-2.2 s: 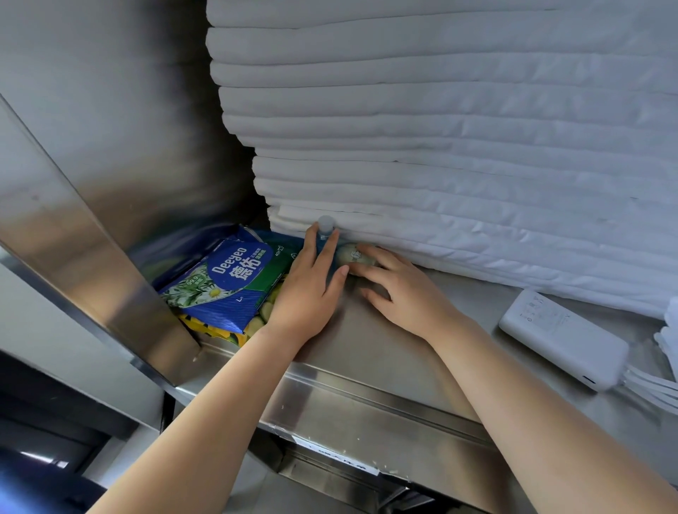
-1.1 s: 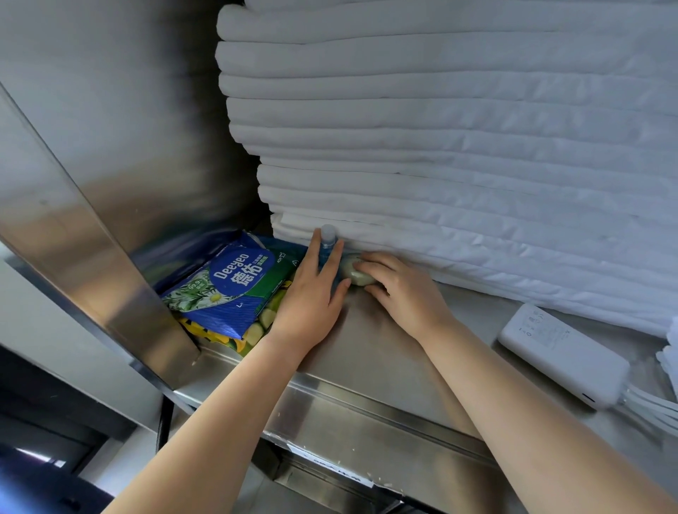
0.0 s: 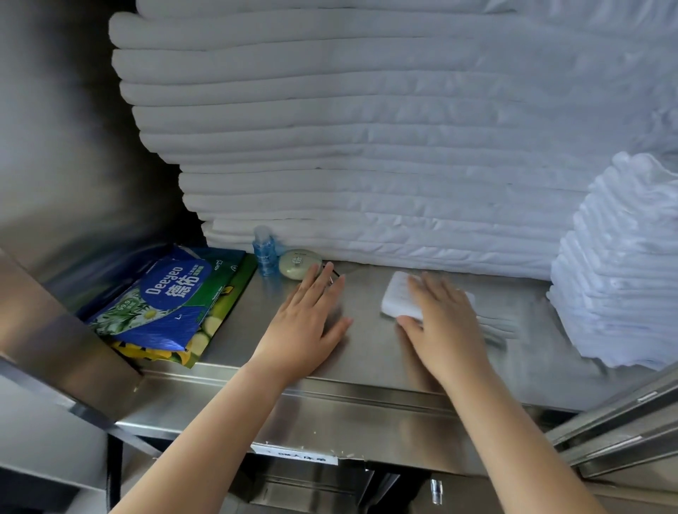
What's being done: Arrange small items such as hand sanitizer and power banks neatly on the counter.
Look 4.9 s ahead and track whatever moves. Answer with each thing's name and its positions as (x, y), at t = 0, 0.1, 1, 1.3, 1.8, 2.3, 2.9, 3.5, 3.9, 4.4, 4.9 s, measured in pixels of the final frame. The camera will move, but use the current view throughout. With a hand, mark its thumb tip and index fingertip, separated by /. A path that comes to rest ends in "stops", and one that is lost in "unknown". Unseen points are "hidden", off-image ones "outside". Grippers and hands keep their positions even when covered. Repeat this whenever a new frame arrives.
white power bank with cable loop: (424, 300) (387, 306) (353, 317) (350, 311) (349, 298) (355, 314) (373, 308) (376, 276) (373, 273) (368, 280) (368, 280)
left hand: (350, 313)/(344, 268) (348, 311)/(341, 268) (337, 335)/(323, 307) (323, 306)/(312, 289) (332, 323)/(316, 269) (351, 338)/(324, 277) (357, 330)/(356, 300) (347, 298)/(365, 282) (346, 294)/(365, 275) (358, 352)/(351, 312) outside
right hand: (400, 313)/(409, 273) (360, 319)/(365, 278) (393, 332)/(383, 299) (395, 313)/(387, 298) (376, 330)/(379, 269) (369, 345)/(380, 278) (387, 333)/(377, 309) (399, 298)/(381, 281) (395, 295)/(379, 279) (398, 355)/(403, 337) outside

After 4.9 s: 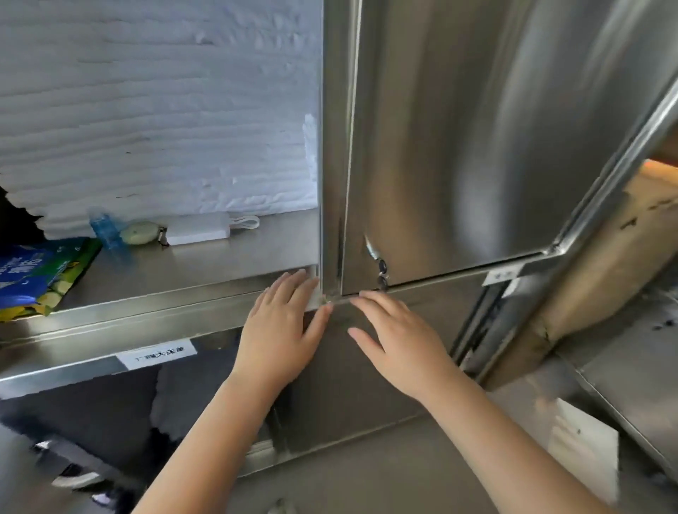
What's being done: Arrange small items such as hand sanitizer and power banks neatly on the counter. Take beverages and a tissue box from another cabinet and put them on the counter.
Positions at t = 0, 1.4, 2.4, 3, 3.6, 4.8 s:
left hand: (327, 305)/(317, 277) outside outside outside outside outside
right hand: (349, 326)/(349, 295) outside outside outside outside outside

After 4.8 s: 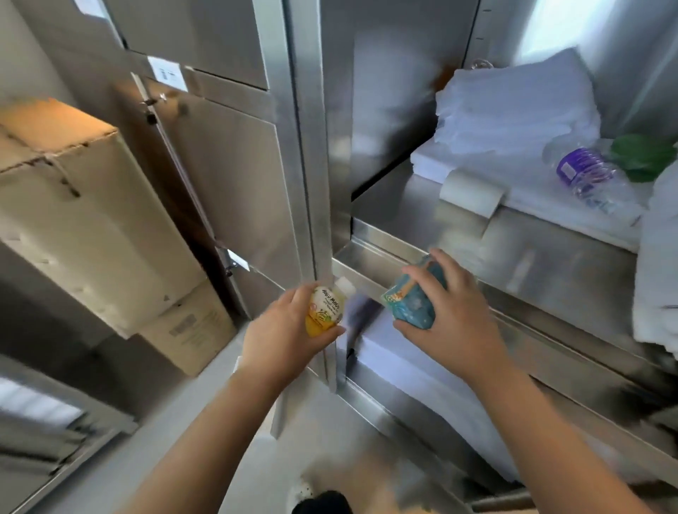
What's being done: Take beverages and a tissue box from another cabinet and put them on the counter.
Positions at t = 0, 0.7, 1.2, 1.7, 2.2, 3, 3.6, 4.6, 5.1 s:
yellow Mogu Mogu drink bottle: (317, 316) outside hidden hidden hidden hidden hidden hidden hidden
light blue tissue box: (414, 297) outside hidden hidden hidden hidden hidden hidden hidden
left hand: (344, 325)/(321, 283) outside unknown
right hand: (395, 324)/(404, 274) outside unknown

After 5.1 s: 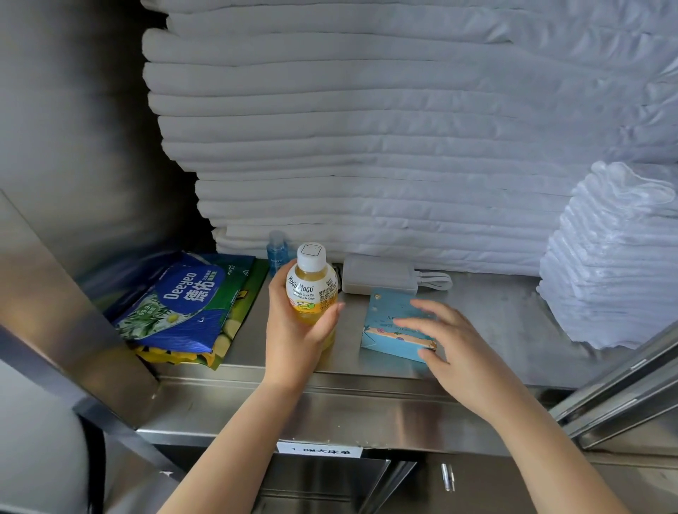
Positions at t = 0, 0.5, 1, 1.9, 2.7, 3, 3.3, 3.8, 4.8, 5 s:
yellow Mogu Mogu drink bottle: (312, 298) (309, 301) (305, 309) (428, 257) (421, 297) (369, 289) (334, 276) (335, 278) (491, 278) (499, 271)
light blue tissue box: (400, 325) (375, 326) (375, 326) (375, 326) (357, 315) (310, 309) (279, 300) stops
left hand: (342, 303)/(301, 262) (340, 309)/(295, 264) (306, 324)/(289, 283) (338, 331)/(333, 291) (338, 341)/(356, 319) (295, 333)/(309, 313) (256, 334)/(273, 308) (288, 327)/(293, 298) (464, 356)/(469, 316) (478, 351)/(478, 303)
right hand: (420, 344)/(391, 316) (412, 343)/(400, 314) (309, 346)/(322, 287) (407, 275)/(423, 251) (407, 320)/(421, 287) (357, 312)/(376, 277) (322, 300)/(345, 269) (326, 304)/(349, 267) (478, 316)/(494, 277) (482, 309)/(498, 281)

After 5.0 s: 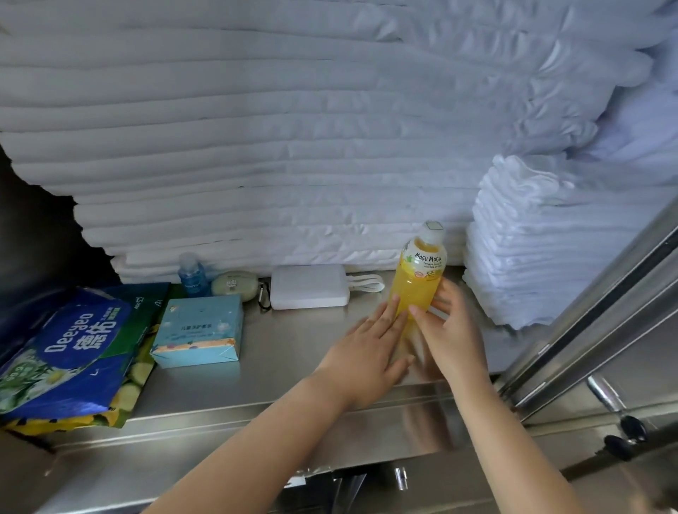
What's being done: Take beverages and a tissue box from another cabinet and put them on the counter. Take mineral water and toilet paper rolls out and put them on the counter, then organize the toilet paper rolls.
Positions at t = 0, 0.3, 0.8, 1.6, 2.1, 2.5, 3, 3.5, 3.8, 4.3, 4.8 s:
yellow Mogu Mogu drink bottle: (418, 272) (412, 258) (410, 253) (405, 259) stops
left hand: (410, 351)/(408, 302) (410, 334)/(402, 290) (409, 327)/(396, 284) (469, 453)/(456, 400) unknown
right hand: (412, 308)/(425, 277) (405, 286)/(414, 266) (398, 283)/(416, 270) (484, 463)/(466, 430) unknown

